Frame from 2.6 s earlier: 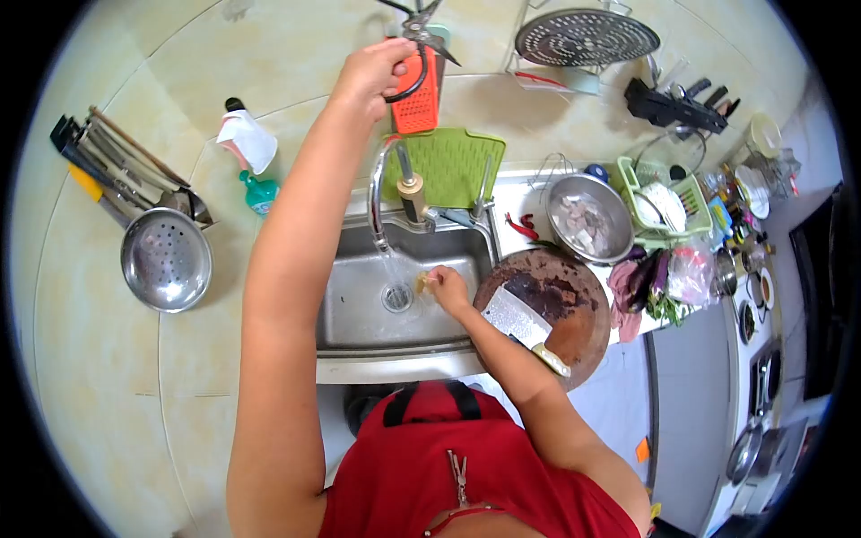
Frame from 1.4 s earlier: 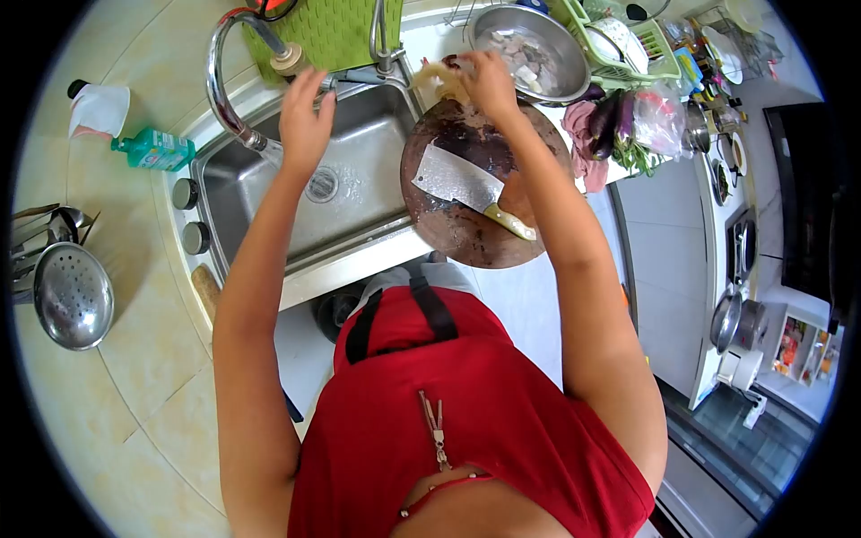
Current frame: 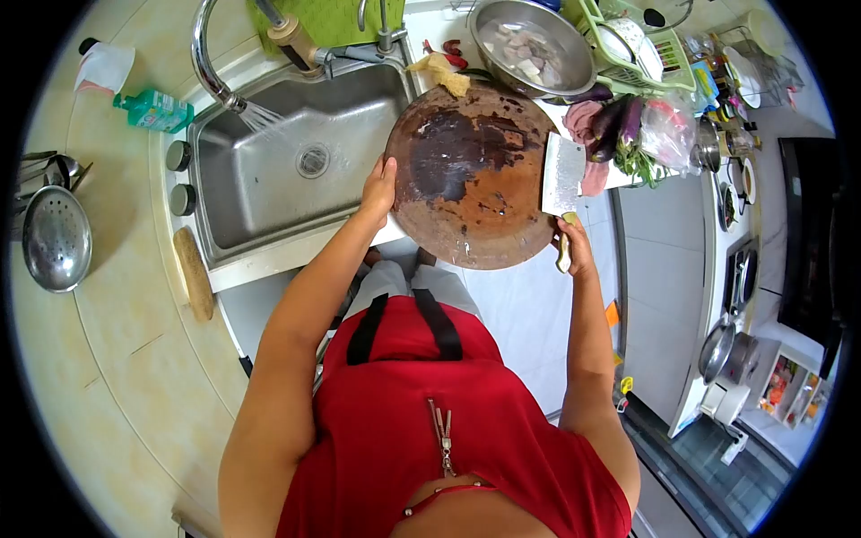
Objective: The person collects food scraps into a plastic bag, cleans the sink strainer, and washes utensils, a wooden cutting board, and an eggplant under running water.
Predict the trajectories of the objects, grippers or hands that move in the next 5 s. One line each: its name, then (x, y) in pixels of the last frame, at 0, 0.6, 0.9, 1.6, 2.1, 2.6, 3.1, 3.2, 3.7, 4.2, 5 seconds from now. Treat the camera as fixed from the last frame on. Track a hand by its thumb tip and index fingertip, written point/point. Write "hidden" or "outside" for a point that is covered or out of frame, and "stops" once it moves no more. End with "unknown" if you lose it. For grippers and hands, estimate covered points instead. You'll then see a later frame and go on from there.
round wooden cutting board: (474, 175) (429, 209) (381, 208) (315, 194) (327, 184) (331, 167) (324, 167) (322, 166) (330, 167) stops
cleaver with yellow handle: (564, 188) (519, 221) (458, 211) (375, 175) (366, 186) (356, 169) (324, 142) (313, 149) (298, 171) (283, 175) (304, 143)
left hand: (392, 160)/(386, 155) (338, 163)/(345, 168) (291, 165)/(306, 173) (267, 173)/(277, 179) (266, 169)/(277, 174) (253, 157)/(263, 162) (243, 176)/(258, 179) (239, 178)/(255, 181) (247, 152)/(253, 148) (295, 122)/(295, 121) (257, 159)/(259, 158)
right hand: (560, 222)/(557, 214) (515, 277)/(518, 260) (461, 276)/(463, 257) (370, 218)/(373, 209) (356, 220)/(363, 216) (360, 204)/(370, 195) (346, 151)/(348, 149) (336, 155)/(339, 152) (320, 172)/(320, 168) (329, 169)/(330, 165) (331, 137)/(326, 133)

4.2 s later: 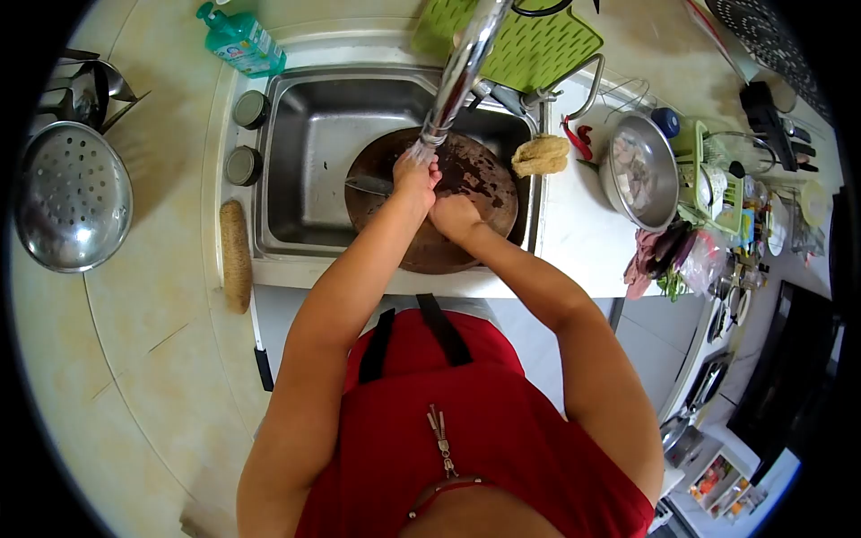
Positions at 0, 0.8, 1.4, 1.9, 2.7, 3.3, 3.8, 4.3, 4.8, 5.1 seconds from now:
cleaver with yellow handle: (379, 188) (410, 158) (429, 173) (456, 157) (415, 191) (389, 154) (408, 159) (424, 172) (470, 150) (470, 154)
left hand: (428, 147)/(428, 145) (367, 166)/(369, 166) (364, 217)/(344, 208) (362, 214)/(344, 206) (363, 210)/(345, 205) (357, 211)/(338, 208) (358, 209)/(339, 205) stops
right hand: (440, 208)/(439, 202) (444, 170)/(439, 161) (463, 184)/(461, 179) (478, 175)/(480, 173) (457, 208)/(458, 203) (426, 167)/(424, 162) (437, 167)/(438, 162) (460, 186)/(459, 179) (494, 173)/(494, 170) (494, 175)/(494, 172)

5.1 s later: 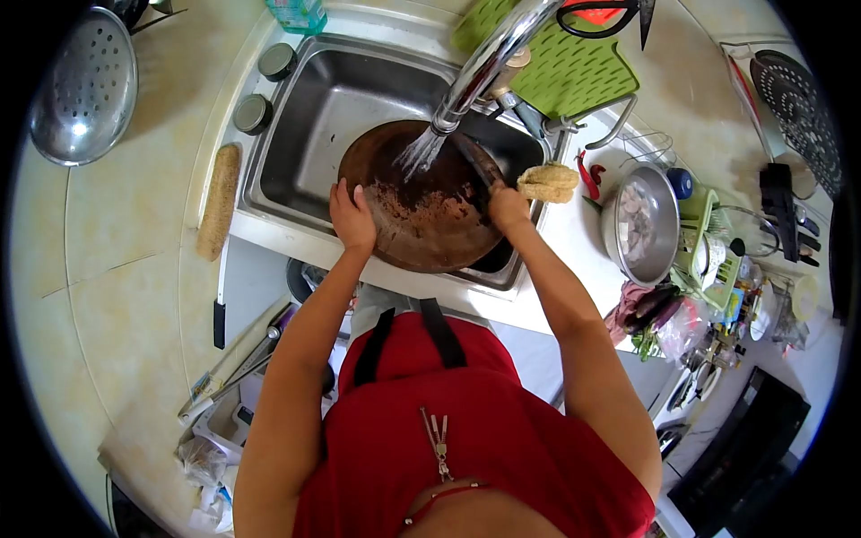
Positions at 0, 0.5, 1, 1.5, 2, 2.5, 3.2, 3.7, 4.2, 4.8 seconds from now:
cleaver with yellow handle: (479, 163) (399, 174) (383, 174) (390, 161) (410, 163) (436, 166) (472, 159) (410, 157) (394, 161) (475, 159)
left hand: (357, 185)/(340, 177) (354, 188)/(339, 178) (347, 190)/(322, 182) (349, 193)/(316, 180) (355, 189)/(323, 174) (364, 191)/(335, 174) (377, 194)/(351, 173) stops
right hand: (496, 190)/(498, 188) (440, 194)/(440, 188) (426, 190)/(424, 182) (432, 183)/(432, 176) (436, 187)/(436, 176) (467, 190)/(466, 184) (483, 178)/(484, 173) (432, 174)/(432, 167) (434, 182)/(436, 178) (487, 186)/(490, 180)

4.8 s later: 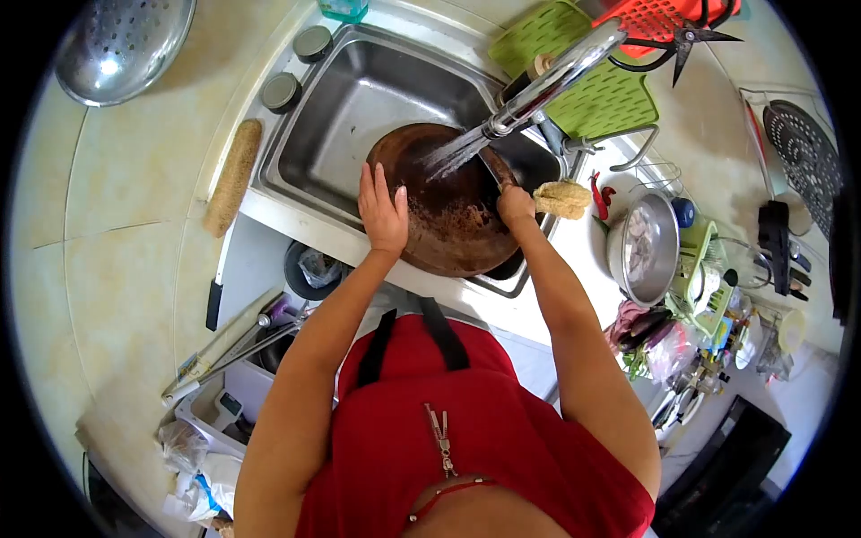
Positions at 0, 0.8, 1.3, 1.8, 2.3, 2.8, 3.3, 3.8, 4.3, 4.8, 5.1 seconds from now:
cleaver with yellow handle: (496, 168) (456, 166) (468, 193) (478, 188) (445, 178) (478, 188) (497, 171) (505, 175) stops
left hand: (402, 189)/(379, 166) (404, 188)/(384, 164) (417, 181)/(404, 158) (463, 135)/(464, 137) (421, 117)/(426, 121) (381, 155)/(385, 157) (414, 160)/(415, 162) (451, 126)/(475, 136) (457, 121)/(480, 130) (461, 110)/(477, 104) (477, 135)/(472, 129)
right hand: (504, 195)/(507, 189) (456, 185)/(457, 188) (491, 224)/(492, 219) (492, 217)/(493, 213) (453, 202)/(459, 197) (469, 218)/(477, 213) (466, 208)/(476, 207) (472, 117)/(455, 119) (449, 143)/(455, 135) (468, 133)/(458, 127) (454, 155)/(444, 157)

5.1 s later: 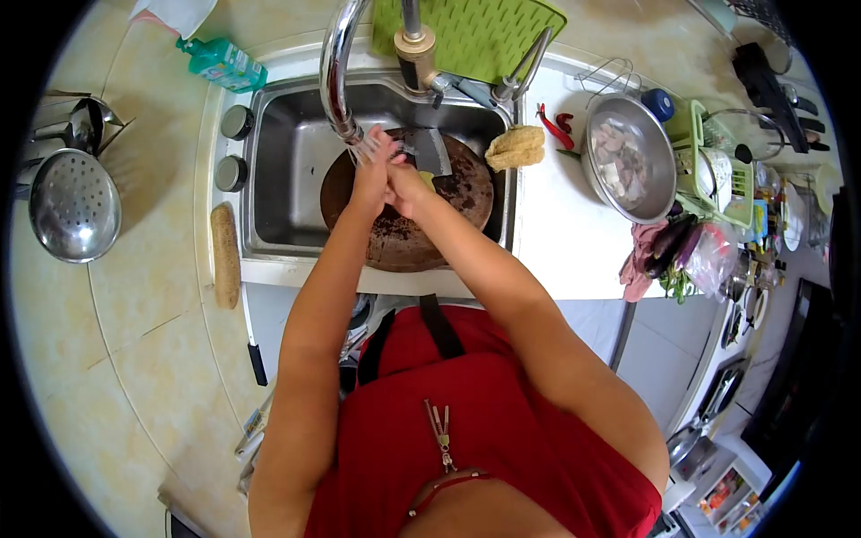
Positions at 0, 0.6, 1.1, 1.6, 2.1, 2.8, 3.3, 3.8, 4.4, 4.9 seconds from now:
cleaver with yellow handle: (429, 156) (417, 160) (422, 164) (420, 166) (403, 150) (412, 177) (415, 179) (426, 156) (442, 184) (440, 190)
curved chrome faucet spout: (334, 65) (334, 65) (334, 65) (334, 65) (334, 65) (334, 65) (334, 65) (334, 65) (425, 82) (405, 76)
left hand: (380, 135)/(382, 130) (327, 200)/(318, 194) (311, 200)/(315, 197) (307, 202)/(315, 199) (309, 203)/(313, 201) (301, 208)/(309, 203) (303, 210)/(312, 205) (315, 194)/(307, 185) (441, 163)/(434, 130) (431, 153)/(424, 131)
right hand: (377, 160)/(373, 165) (431, 199)/(433, 174) (448, 193)/(451, 181) (447, 201)/(446, 180) (425, 175)/(430, 162) (443, 206)/(442, 186) (444, 208)/(447, 192) (450, 185)/(456, 177) (460, 202)/(462, 194) (467, 222)/(465, 206)

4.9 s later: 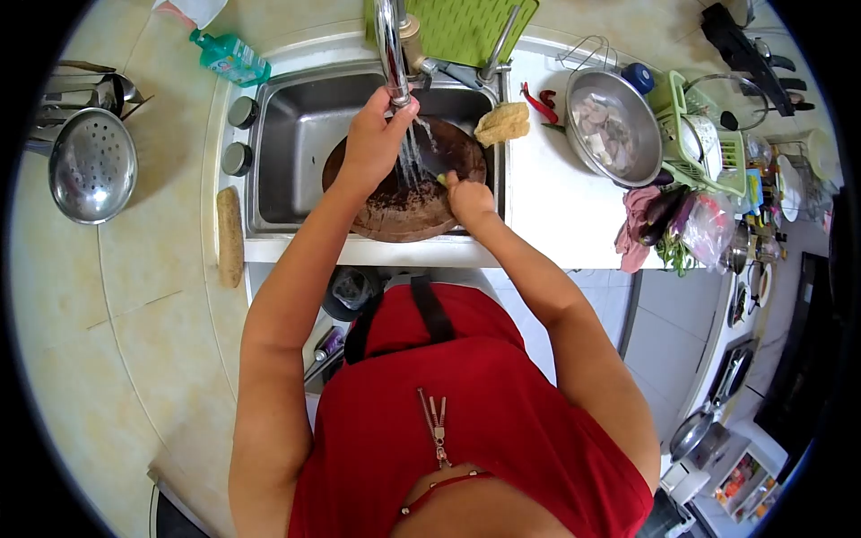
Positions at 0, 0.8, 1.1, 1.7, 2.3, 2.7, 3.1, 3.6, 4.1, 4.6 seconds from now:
cleaver with yellow handle: (430, 159) (399, 183) (397, 186) (411, 179) (423, 159) (363, 188) (356, 203) (384, 191) (404, 142) (403, 161)
left hand: (414, 107)/(409, 92) (430, 119)/(431, 130) (414, 109)/(421, 130) (311, 132)/(317, 134) (312, 147)/(317, 145) (278, 195)/(283, 193) (284, 208)/(288, 207) (292, 204)/(292, 204) (291, 194)/(285, 194) (286, 203)/(282, 202)
right hand: (458, 191)/(456, 177) (420, 202)/(424, 196) (426, 206)/(428, 199) (452, 207)/(454, 200) (449, 181)/(453, 176) (407, 205)/(406, 197) (402, 218)/(407, 212) (427, 215)/(429, 208) (430, 166)/(435, 166) (440, 183)/(445, 179)

